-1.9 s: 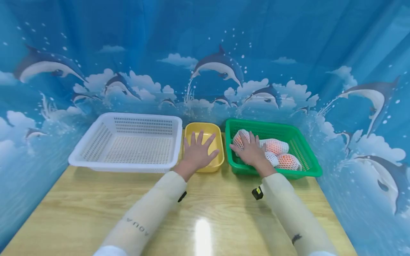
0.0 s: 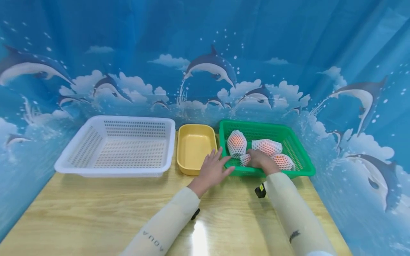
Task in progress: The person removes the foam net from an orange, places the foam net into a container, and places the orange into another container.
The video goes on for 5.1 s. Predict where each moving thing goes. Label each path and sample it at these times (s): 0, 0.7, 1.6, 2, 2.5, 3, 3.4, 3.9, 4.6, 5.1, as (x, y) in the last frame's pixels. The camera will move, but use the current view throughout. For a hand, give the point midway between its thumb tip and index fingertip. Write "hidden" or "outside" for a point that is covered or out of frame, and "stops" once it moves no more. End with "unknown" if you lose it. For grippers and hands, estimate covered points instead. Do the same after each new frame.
orange: (256, 160) (255, 159) (245, 151) (238, 148) (228, 151) (219, 156) (209, 155) (208, 158) (204, 177) (199, 194)
white foam net: (253, 160) (252, 159) (244, 151) (236, 148) (228, 151) (219, 156) (209, 155) (208, 158) (204, 178) (199, 196)
right hand: (246, 160) (247, 158) (243, 143) (237, 141) (224, 146) (217, 148) (222, 141) (216, 151) (207, 168) (197, 192)

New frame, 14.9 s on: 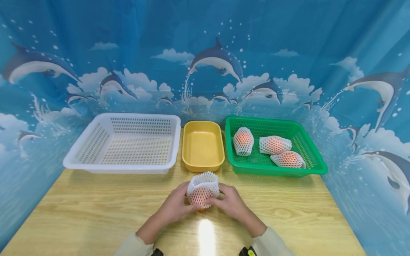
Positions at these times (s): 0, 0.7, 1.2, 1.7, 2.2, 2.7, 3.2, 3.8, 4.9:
white foam net: (203, 190) (204, 189) (203, 187) (201, 186) (202, 184) (203, 180) (204, 177) (202, 146) (199, 150)
right hand: (205, 195) (204, 196) (206, 197) (205, 194) (204, 195) (206, 194) (211, 184) (207, 162) (200, 152)

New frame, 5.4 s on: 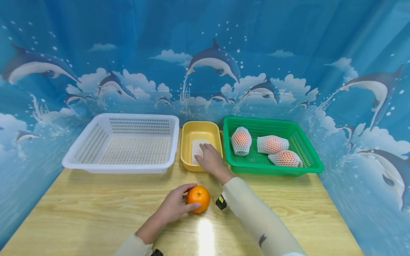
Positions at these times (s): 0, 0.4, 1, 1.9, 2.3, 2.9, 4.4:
orange: (198, 199) (198, 199) (198, 199) (198, 201) (191, 199) (164, 178) (114, 151)
left hand: (198, 195) (198, 195) (199, 195) (199, 198) (191, 196) (159, 173) (111, 142)
right hand: (197, 151) (194, 158) (193, 153) (171, 153) stops

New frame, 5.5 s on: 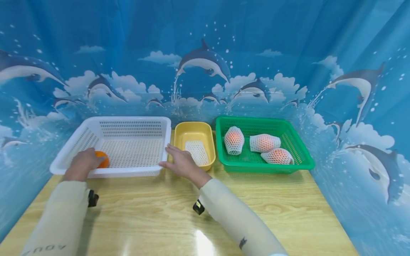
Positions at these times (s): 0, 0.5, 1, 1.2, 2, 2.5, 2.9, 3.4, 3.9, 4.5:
left hand: (95, 157) (98, 154) (98, 149) (100, 143) (158, 144) (187, 151) (203, 153) (220, 154) (227, 156) (227, 158)
right hand: (161, 156) (161, 156) (161, 155) (162, 156) (190, 158) (207, 151) (220, 140) (231, 133) (232, 133) (233, 136)

